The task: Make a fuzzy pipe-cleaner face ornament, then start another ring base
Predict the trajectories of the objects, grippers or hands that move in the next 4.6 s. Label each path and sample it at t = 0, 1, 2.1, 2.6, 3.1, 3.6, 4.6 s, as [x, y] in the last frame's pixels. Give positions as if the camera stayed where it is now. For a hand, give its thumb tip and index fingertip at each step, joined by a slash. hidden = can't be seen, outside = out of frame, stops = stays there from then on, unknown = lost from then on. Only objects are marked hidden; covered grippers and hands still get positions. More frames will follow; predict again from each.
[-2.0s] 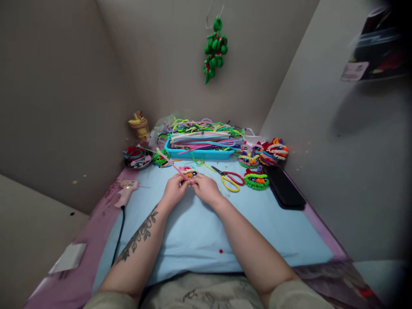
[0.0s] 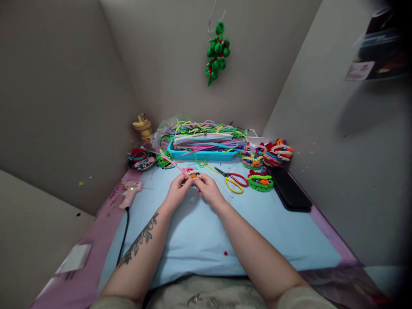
right hand: [194, 179]/[196, 183] [194, 178]/[197, 183] [194, 180]/[194, 181] [193, 181]/[189, 179] [193, 182]/[189, 180] [196, 179]/[195, 183] [194, 178]/[193, 181]

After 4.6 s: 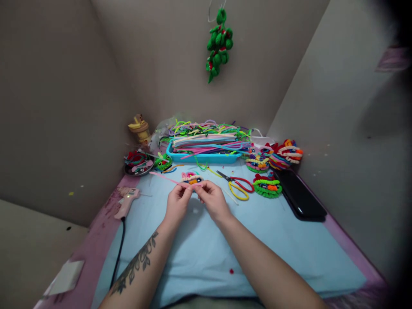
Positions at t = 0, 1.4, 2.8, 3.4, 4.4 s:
left hand: [193, 186]/[192, 189] [197, 195]/[197, 196] [186, 187]/[186, 193] [192, 189]/[192, 193] [192, 190]/[193, 195]
right hand: [195, 186]/[194, 189] [196, 198]/[194, 198] [195, 193]/[193, 191] stops

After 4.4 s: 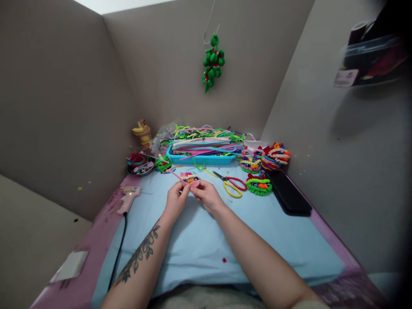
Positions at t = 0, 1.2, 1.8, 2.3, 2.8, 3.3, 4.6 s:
right hand: [190, 186]/[191, 188] [193, 194]/[193, 198] [194, 190]/[194, 194] [193, 186]/[191, 181] [192, 189]/[189, 188] [195, 187]/[192, 185] [189, 188]/[188, 184]

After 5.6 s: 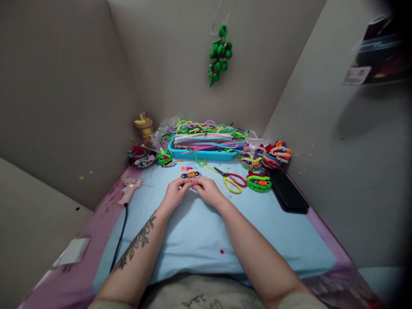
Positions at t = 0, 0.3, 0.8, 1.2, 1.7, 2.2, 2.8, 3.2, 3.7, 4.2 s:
pink pipe cleaner: [192, 182] [194, 186] [194, 187] [194, 189] [192, 182] [192, 182] [195, 188] [198, 181] [194, 180] [194, 199]
left hand: [192, 183]/[192, 186] [193, 186]/[194, 188] [193, 185]/[195, 187] [192, 188]/[195, 194] [191, 184]/[193, 189] [192, 183]/[193, 188] [195, 185]/[196, 190] [197, 183]/[197, 181] [196, 183]/[195, 185] [197, 198]/[195, 200]
right hand: [193, 185]/[192, 189] [194, 188]/[193, 190] [194, 188]/[192, 190] [198, 184]/[189, 184] [196, 182]/[191, 182] [194, 181]/[191, 179] [198, 182]/[198, 186] [201, 178]/[200, 181] [195, 178]/[194, 181] [211, 175]/[189, 167]

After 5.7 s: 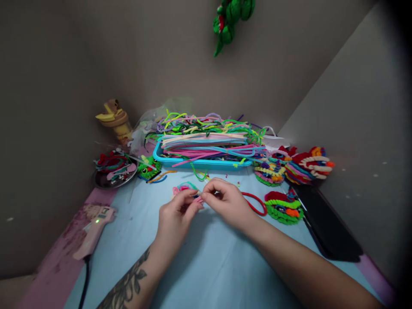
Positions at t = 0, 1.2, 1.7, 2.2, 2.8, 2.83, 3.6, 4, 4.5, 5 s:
pink pipe cleaner: [200, 201] [201, 198] [201, 198] [206, 209] [208, 216] stops
left hand: [200, 203]/[200, 194] [200, 200]/[199, 208] [201, 202]/[204, 207] [207, 218]/[208, 211] [210, 234]/[214, 234] [210, 234]/[214, 234] [208, 227]/[214, 233] [206, 226]/[213, 231] [203, 220]/[211, 218] [200, 219]/[213, 222]
right hand: [203, 193]/[205, 200] [204, 191]/[209, 196] [205, 194]/[207, 201] [209, 197]/[213, 206] [208, 206]/[210, 218] [208, 206]/[210, 218] [207, 208]/[211, 217] [206, 208]/[211, 218] [208, 203]/[212, 212] [207, 203]/[209, 213]

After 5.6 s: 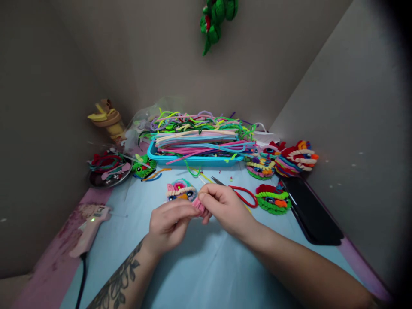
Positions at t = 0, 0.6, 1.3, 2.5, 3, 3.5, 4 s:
pink pipe cleaner: [199, 206] [198, 199] [197, 195] [194, 195] [191, 197] [168, 182] [176, 192]
pink hot glue gun: [90, 228] [90, 228] [90, 228] [90, 228] [90, 228] [90, 228] [68, 228]
left hand: [190, 213]/[202, 214] [191, 210]/[197, 195] [197, 199]/[198, 195] [195, 198]/[195, 195] [194, 199]/[196, 210] [165, 182]/[179, 192] [173, 193]/[183, 200]
right hand: [198, 197]/[198, 207] [201, 189]/[203, 199] [203, 186]/[204, 196] [199, 192]/[198, 200] [195, 192]/[195, 202] [38, 306]/[63, 279] [41, 266]/[42, 265]

